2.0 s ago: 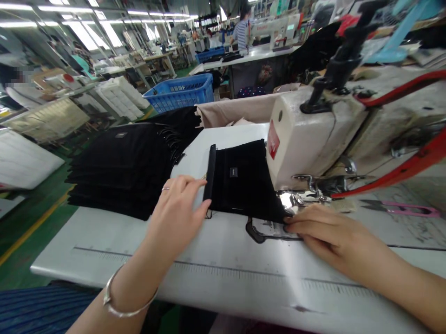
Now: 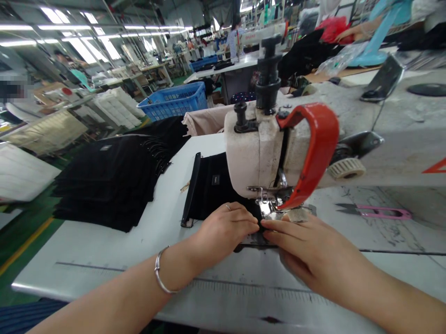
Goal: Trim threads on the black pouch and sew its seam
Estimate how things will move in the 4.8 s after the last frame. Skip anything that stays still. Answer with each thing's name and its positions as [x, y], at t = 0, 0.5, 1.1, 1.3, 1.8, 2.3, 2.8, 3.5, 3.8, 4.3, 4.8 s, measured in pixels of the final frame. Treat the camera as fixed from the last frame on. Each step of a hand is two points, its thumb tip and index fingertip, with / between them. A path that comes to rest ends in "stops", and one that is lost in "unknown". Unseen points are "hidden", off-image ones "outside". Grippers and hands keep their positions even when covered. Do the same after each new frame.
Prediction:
black zippered pouch: [222, 191] [221, 183] [221, 174] [222, 173] [218, 180] [199, 229] [224, 279] [217, 256] stops
left hand: [256, 229]/[262, 230] [255, 217]/[259, 218] [247, 201]/[256, 205] [249, 200]/[255, 204] [248, 206]/[258, 206] [242, 211]/[256, 213] [253, 237]/[264, 223] [272, 308]/[277, 277] [240, 282]/[273, 269] [238, 263]/[255, 260] [243, 264]/[252, 262]
right hand: [286, 247]/[265, 240] [279, 239]/[261, 226] [276, 233]/[260, 217] [277, 232]/[261, 218] [276, 233]/[259, 221] [278, 234]/[261, 224] [276, 237]/[262, 230] [300, 287]/[301, 305] [303, 224]/[295, 224] [279, 277]/[266, 272] [280, 281]/[269, 279]

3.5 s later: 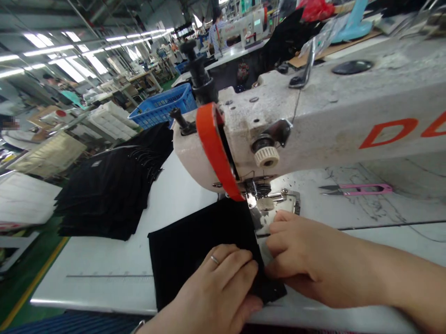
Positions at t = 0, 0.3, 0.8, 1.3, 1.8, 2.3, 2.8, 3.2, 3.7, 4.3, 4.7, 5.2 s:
black zippered pouch: [206, 252] [206, 254] [206, 255] [206, 255] [205, 254] [205, 251] [204, 253] [203, 252] [205, 253] [205, 253] [206, 252] [202, 239]
left hand: [257, 294]/[263, 265] [231, 274]/[261, 258] [224, 257]/[241, 252] [228, 257]/[238, 254] [224, 262]/[242, 257] [231, 261]/[243, 254] [227, 268]/[241, 257] [230, 267]/[243, 254] [244, 265]/[249, 257] [247, 264]/[255, 255] [251, 264]/[257, 251] [247, 266]/[253, 239]
right hand: [285, 272]/[285, 288] [287, 212]/[279, 213] [265, 265]/[253, 262] [266, 268]/[256, 268] [270, 262]/[257, 263] [259, 264]/[249, 260] [269, 237]/[260, 239] [257, 254]/[251, 256] [262, 261]/[254, 262] [261, 263]/[257, 265] [262, 258]/[253, 259] [264, 248]/[264, 256]

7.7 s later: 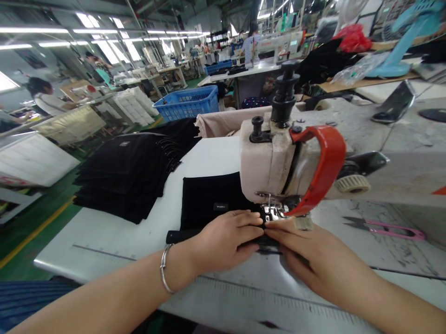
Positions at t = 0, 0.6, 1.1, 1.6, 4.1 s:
black zippered pouch: [220, 209] [225, 188] [224, 193] [222, 192] hidden
left hand: [258, 246]/[266, 234] [253, 222]/[259, 217] [258, 225]/[264, 223] [260, 219]/[264, 220] unknown
right hand: [287, 248]/[263, 233] [293, 232]/[280, 221] [281, 234]/[273, 229] [280, 230]/[272, 231] unknown

